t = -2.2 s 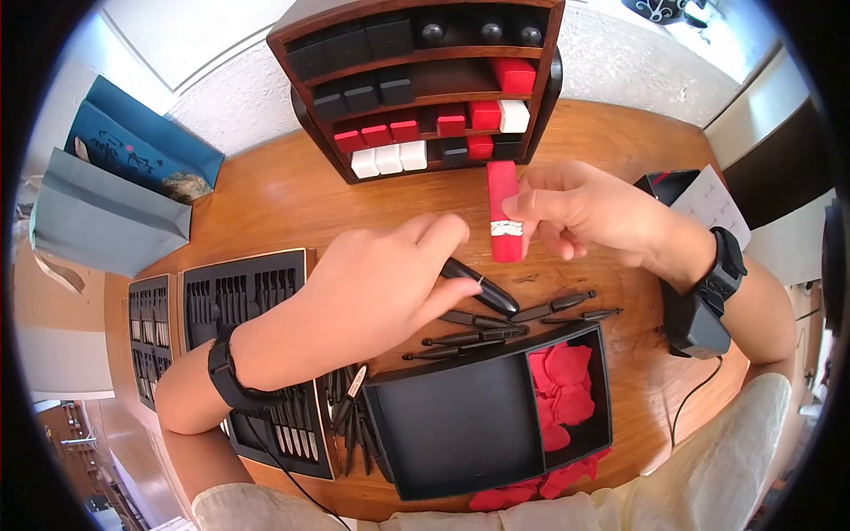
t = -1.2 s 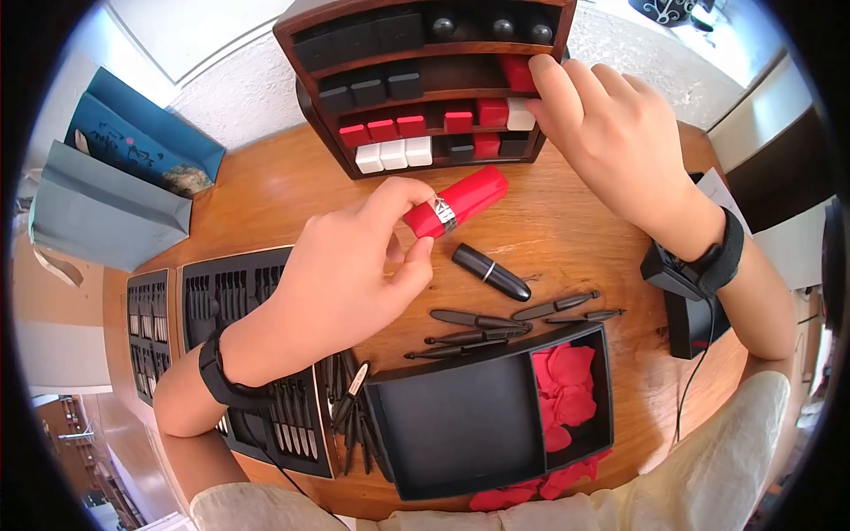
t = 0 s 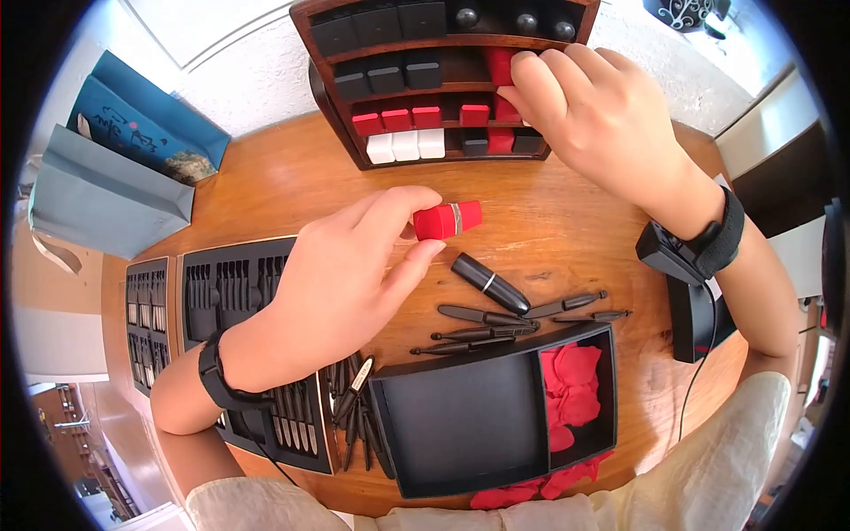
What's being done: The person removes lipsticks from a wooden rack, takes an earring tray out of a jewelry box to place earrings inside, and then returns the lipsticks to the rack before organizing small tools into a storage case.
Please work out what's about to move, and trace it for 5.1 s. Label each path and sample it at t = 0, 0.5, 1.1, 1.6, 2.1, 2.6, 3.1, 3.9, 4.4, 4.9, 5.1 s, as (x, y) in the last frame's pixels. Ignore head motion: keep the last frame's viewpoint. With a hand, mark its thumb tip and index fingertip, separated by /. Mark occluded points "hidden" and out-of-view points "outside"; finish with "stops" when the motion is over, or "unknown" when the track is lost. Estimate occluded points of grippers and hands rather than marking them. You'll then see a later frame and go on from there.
red lipstick with silver band: (448, 220) (428, 233) (433, 237) (433, 237) (433, 237) (433, 237) (433, 237) hidden hidden hidden hidden
black bullet-shaped lipstick: (490, 283) (490, 283) (492, 269) (505, 253) (572, 214) (591, 226) (537, 182) (476, 206) (513, 145) (536, 95) (535, 104)
large black slotted tool tray: (252, 352) (252, 352) (252, 352) (242, 374) (276, 355) (281, 360) (247, 361) stops
left hand: (427, 246)/(426, 202) (399, 232)/(406, 199) (355, 269)/(353, 250) (310, 329)/(302, 300) (326, 358)/(327, 300) (346, 318)/(335, 275) (357, 289)/(336, 262) (462, 281)/(474, 196) (463, 212)/(495, 159) (506, 153)/(521, 120) (524, 179)/(538, 145)
right hand: (518, 90)/(530, 76) (524, 164)/(543, 157) (518, 285)/(536, 261) (545, 260)/(540, 235) (613, 215)/(608, 196) (630, 229)/(629, 210) (570, 210)/(592, 225) (467, 237)/(488, 288) (528, 198)/(514, 225) (554, 119)/(530, 167) (561, 108)/(539, 194)

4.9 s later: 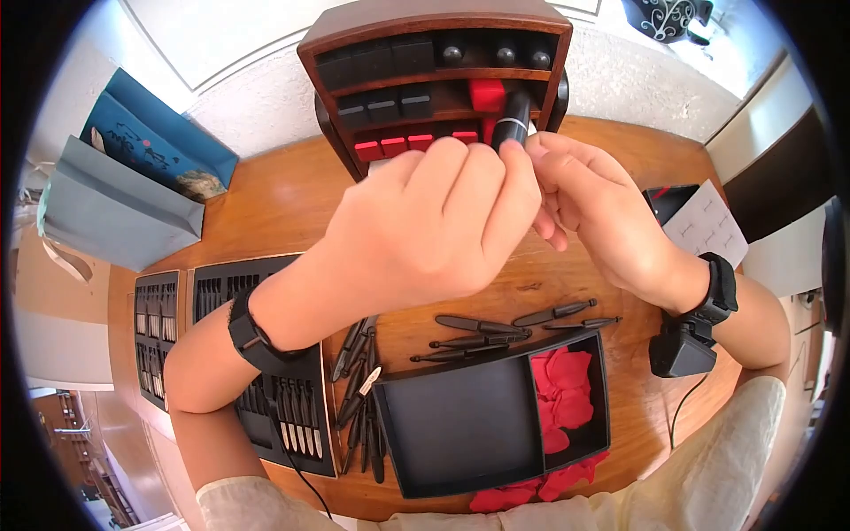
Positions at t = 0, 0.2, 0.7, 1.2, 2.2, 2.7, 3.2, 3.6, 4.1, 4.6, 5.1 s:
red lipstick with silver band: hidden hidden hidden hidden (432, 257) (411, 242) (449, 248) (489, 242) (542, 125) (530, 105) (531, 96)
black bullet-shaped lipstick: (513, 125) (510, 134) (484, 147) (496, 136) (495, 249) (508, 232) (550, 211) stops
left hand: (490, 176)/(500, 148) (505, 200)/(514, 170) (493, 218)/(495, 189) (465, 205)/(474, 178) (406, 275)/(411, 248) (390, 258)/(397, 225) (419, 276)/(436, 237) (435, 252)/(465, 213) (481, 203)/(487, 176) (472, 179)/(501, 172) (466, 176)/(505, 172)
right hand: (531, 144)/(512, 188) (534, 136)/(519, 212) (505, 149)/(496, 226) (505, 156)/(513, 207) (504, 246)/(505, 222) (515, 255)/(505, 234) (492, 276)/(497, 228) (512, 267)/(539, 237) (545, 150)/(597, 151) (533, 135)/(581, 138) (536, 117)/(580, 133)

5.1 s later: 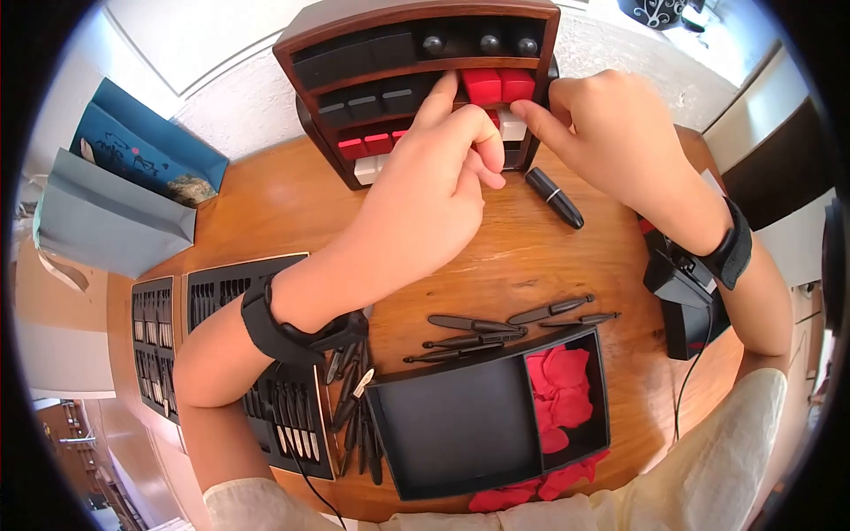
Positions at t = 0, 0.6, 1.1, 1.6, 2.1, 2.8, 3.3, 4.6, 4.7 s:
black bullet-shaped lipstick: (554, 198) (567, 162) (536, 229) (468, 221) (473, 223) hidden hidden hidden (439, 104)
left hand: (453, 171)/(492, 166) (403, 248)/(447, 243) (421, 272)/(427, 254) (458, 296)/(458, 235) (455, 264)/(481, 240) (429, 117)/(441, 86) (431, 130)/(445, 96) (409, 152)/(427, 125) (389, 202)/(399, 177)
right hand: (525, 108)/(572, 123) (569, 179)/(597, 171) (543, 252)/(571, 241) (472, 233)/(505, 281) (475, 199)/(486, 258) (530, 114)/(515, 220) (523, 128)/(511, 233) (526, 284)/(542, 281) (546, 308)/(555, 289)

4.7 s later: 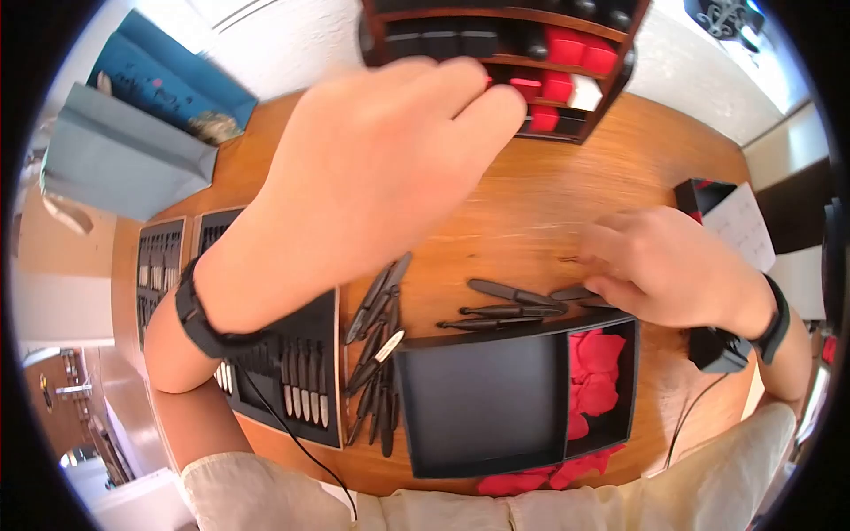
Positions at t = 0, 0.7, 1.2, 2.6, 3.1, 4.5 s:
black two-compartment jewelry box: (515, 396) (515, 396) (512, 388) (526, 347) stops
bunch of red fabric petals: (514, 482) (514, 482) (514, 482) (620, 364) (604, 387) (607, 366)
bunch of red fabric petals: (584, 466) (584, 466) (584, 466) (584, 466) (584, 466) (602, 460)
left hand: (463, 143)/(481, 116) (403, 307)/(375, 286) (473, 473)/(485, 468) (620, 361)/(620, 317) (623, 338)/(625, 322) (565, 461)/(579, 452)
right hand: (598, 287)/(608, 269) (572, 283)/(579, 258) (598, 329)/(598, 310) (689, 355)/(694, 343) (634, 400)/(636, 395) (625, 373)/(621, 354)

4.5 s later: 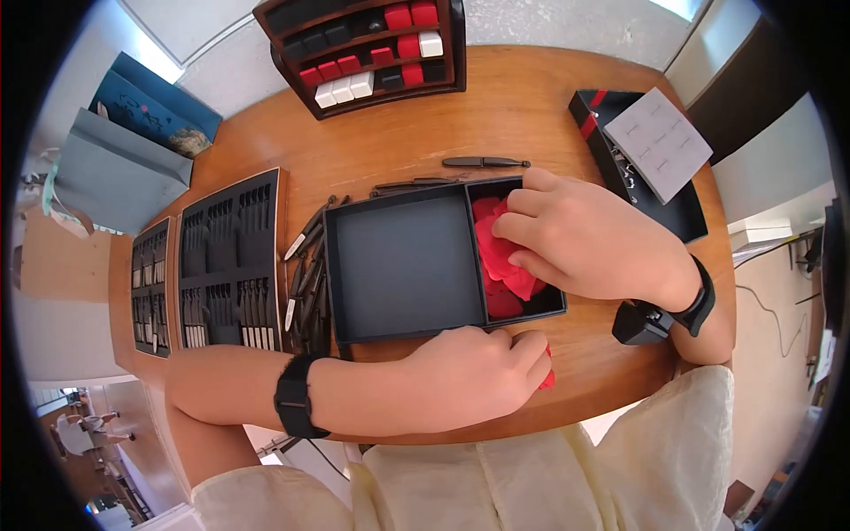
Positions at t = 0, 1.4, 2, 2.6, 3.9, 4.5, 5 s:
bunch of red fabric petals: (545, 369) (524, 277) (522, 284) stops
single red fabric petal: hidden (539, 360) (539, 360) (539, 360) hidden hidden (530, 256)
left hand: (498, 372)/(510, 357) (506, 253)/(500, 235) (455, 234)/(447, 217) (386, 379)/(392, 364) (516, 377)/(528, 366) (514, 382)/(534, 366) (487, 279)/(491, 268)
right hand: (530, 258)/(516, 237) (568, 243)/(564, 242) (551, 251)/(558, 236) (540, 238)/(549, 225) (566, 180)/(559, 180) (572, 172)/(574, 168) (597, 113)/(613, 122)

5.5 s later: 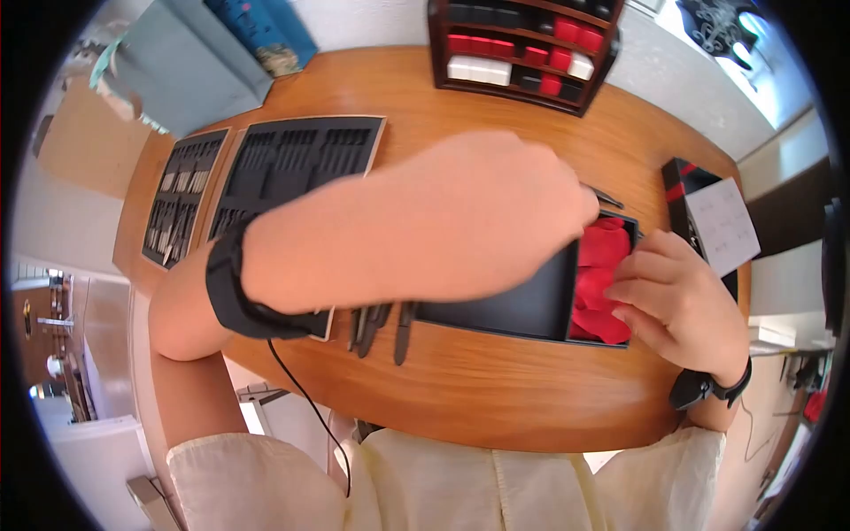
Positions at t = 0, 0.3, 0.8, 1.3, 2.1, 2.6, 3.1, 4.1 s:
small black tool with white label: hidden (395, 197) (428, 187) (369, 169) (351, 174) (351, 176) (352, 178) hidden
small black tool with white label: hidden hidden hidden (361, 190) (361, 190) hidden hidden (415, 156)
left hand: (544, 235)/(535, 224) (372, 183)/(363, 176) (391, 201)/(379, 194) (358, 184)/(343, 182) (352, 175)/(351, 164) (350, 182)/(332, 185) (350, 188)/(334, 195) (409, 180)/(395, 172)
right hand: (623, 310)/(623, 296) (604, 312)/(601, 296) (550, 230)/(556, 212) (424, 149)/(432, 138) (408, 164)/(368, 137) (399, 167)/(363, 136) (390, 186)/(388, 179) (457, 149)/(470, 149)

